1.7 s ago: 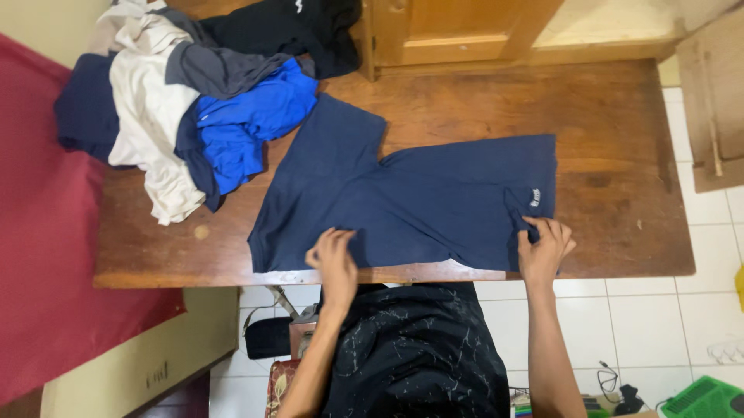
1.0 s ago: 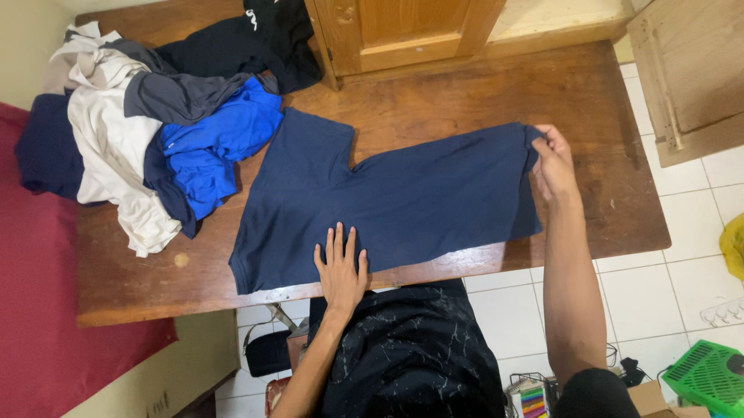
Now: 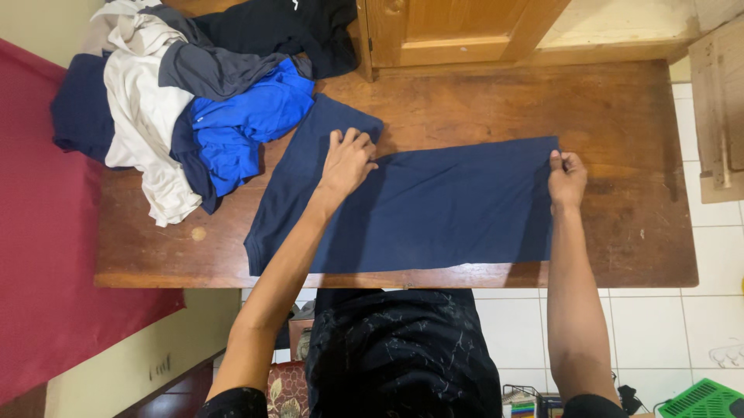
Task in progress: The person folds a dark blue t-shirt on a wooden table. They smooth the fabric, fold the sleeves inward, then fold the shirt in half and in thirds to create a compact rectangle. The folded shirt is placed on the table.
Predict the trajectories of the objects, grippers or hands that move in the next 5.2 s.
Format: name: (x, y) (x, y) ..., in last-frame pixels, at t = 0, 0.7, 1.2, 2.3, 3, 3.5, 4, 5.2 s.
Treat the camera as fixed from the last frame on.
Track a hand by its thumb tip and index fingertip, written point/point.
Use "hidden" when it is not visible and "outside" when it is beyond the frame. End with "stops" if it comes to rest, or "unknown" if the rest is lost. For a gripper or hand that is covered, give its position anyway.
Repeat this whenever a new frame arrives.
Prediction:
dark blue t-shirt: (405, 207) (399, 201) (401, 203) (424, 209) (428, 209) (434, 209) (421, 210) (440, 204)
left hand: (374, 167)/(371, 157) (345, 153)/(349, 131) (365, 137)/(375, 122) (385, 181)/(366, 148) (314, 150)/(311, 124) (316, 234)/(304, 206) (333, 228)/(330, 206) (360, 222)/(342, 201)
right hand: (554, 149)/(553, 158) (553, 144)/(569, 134) (461, 189)/(474, 168) (507, 202)/(535, 181) (514, 206)/(544, 186) (527, 204)/(556, 184) (420, 216)/(438, 187) (482, 232)/(509, 210)

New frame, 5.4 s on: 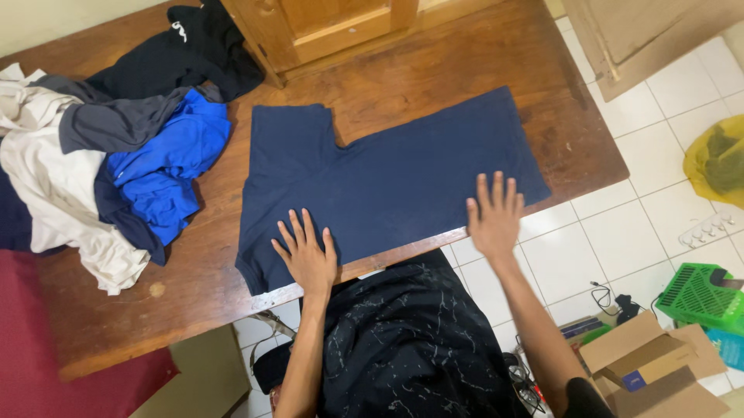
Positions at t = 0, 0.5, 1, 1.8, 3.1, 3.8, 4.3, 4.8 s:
dark blue t-shirt: (384, 192) (384, 194) (383, 192) (378, 192) (374, 202) (377, 203) (374, 205) (369, 204)
right hand: (470, 199)/(484, 174) (527, 177)/(535, 177) (536, 179)/(542, 179) (378, 207)/(389, 175) (474, 171)/(490, 148) (474, 171)/(491, 148) (469, 167)/(497, 146) (290, 251)/(286, 220)

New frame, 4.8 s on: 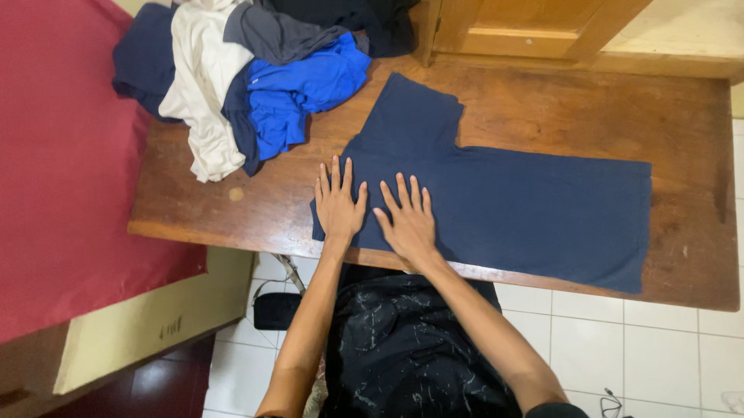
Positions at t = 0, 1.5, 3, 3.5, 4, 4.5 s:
dark blue t-shirt: (471, 201) (483, 195) (473, 203) (483, 211) (488, 213) (489, 213)
left hand: (363, 184)/(347, 159) (498, 201)/(494, 166) (374, 189)/(358, 164) (375, 188)/(359, 164) (386, 165)/(394, 129) (387, 153)/(395, 147)
right hand: (378, 211)/(386, 181) (560, 201)/(586, 182) (441, 104)/(448, 92) (417, 170)/(409, 163) (417, 212)/(409, 189) (417, 211)/(411, 191)

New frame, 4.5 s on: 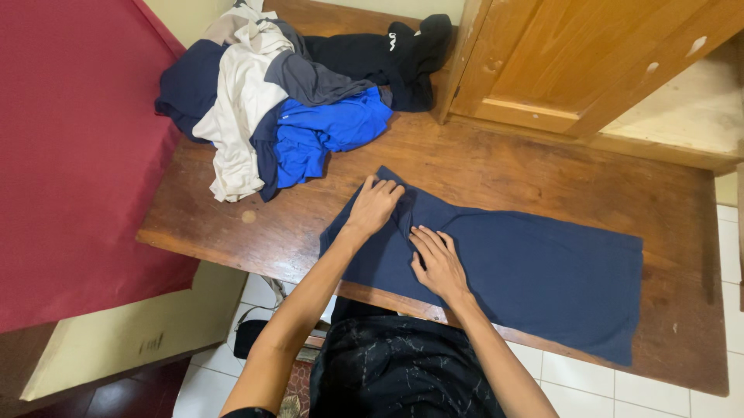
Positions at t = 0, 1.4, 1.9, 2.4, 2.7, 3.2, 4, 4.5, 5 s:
left hand: (393, 198)/(401, 193) (373, 216)/(359, 208) (395, 222)/(395, 198) (398, 221)/(396, 194) stops
right hand: (415, 254)/(412, 235) (427, 237)/(441, 231) (405, 235)/(421, 208) (460, 222)/(478, 198) (524, 215)/(546, 196) (485, 225)/(487, 198) (525, 233)/(530, 220) (559, 243)/(562, 230) (599, 263)/(608, 255)

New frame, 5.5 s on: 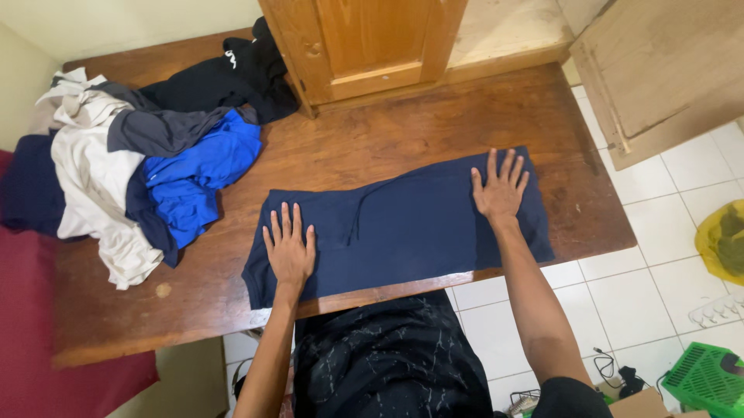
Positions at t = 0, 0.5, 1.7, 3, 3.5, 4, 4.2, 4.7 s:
left hand: (311, 228)/(295, 205) (300, 281)/(283, 257) (265, 305)/(252, 308) (269, 264)/(267, 268) (260, 265)/(266, 261) (267, 267)/(271, 261) (269, 268)/(271, 261) (306, 274)/(292, 263)
right hand: (472, 171)/(494, 149) (402, 236)/(406, 208) (276, 279)/(268, 254) (298, 272)/(291, 249) (303, 271)/(295, 250) (303, 273)/(295, 252) (304, 274)/(296, 255) (269, 245)/(290, 220)

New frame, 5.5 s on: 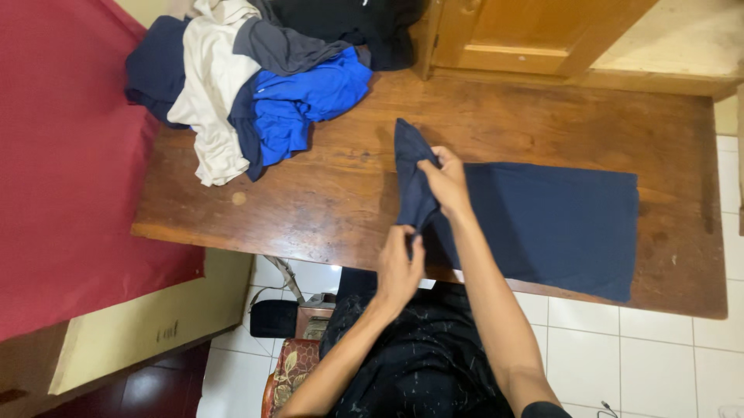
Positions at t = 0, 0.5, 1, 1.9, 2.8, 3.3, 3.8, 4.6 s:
dark blue t-shirt: (506, 218) (540, 210) (564, 211) (444, 216) stops
left hand: (419, 238)/(412, 229) (593, 266)/(581, 253) (546, 230)/(535, 215) (399, 273)/(387, 280) (424, 166)/(412, 156) (434, 197)/(432, 174) (413, 220)/(405, 193) (406, 230)/(404, 204)
right hand: (421, 161)/(420, 155) (580, 175)/(585, 164) (633, 228)/(660, 227) (488, 169)/(494, 153) (483, 180)/(495, 179) (472, 197)/(489, 176) (480, 210)/(498, 184) (417, 187)/(425, 158)

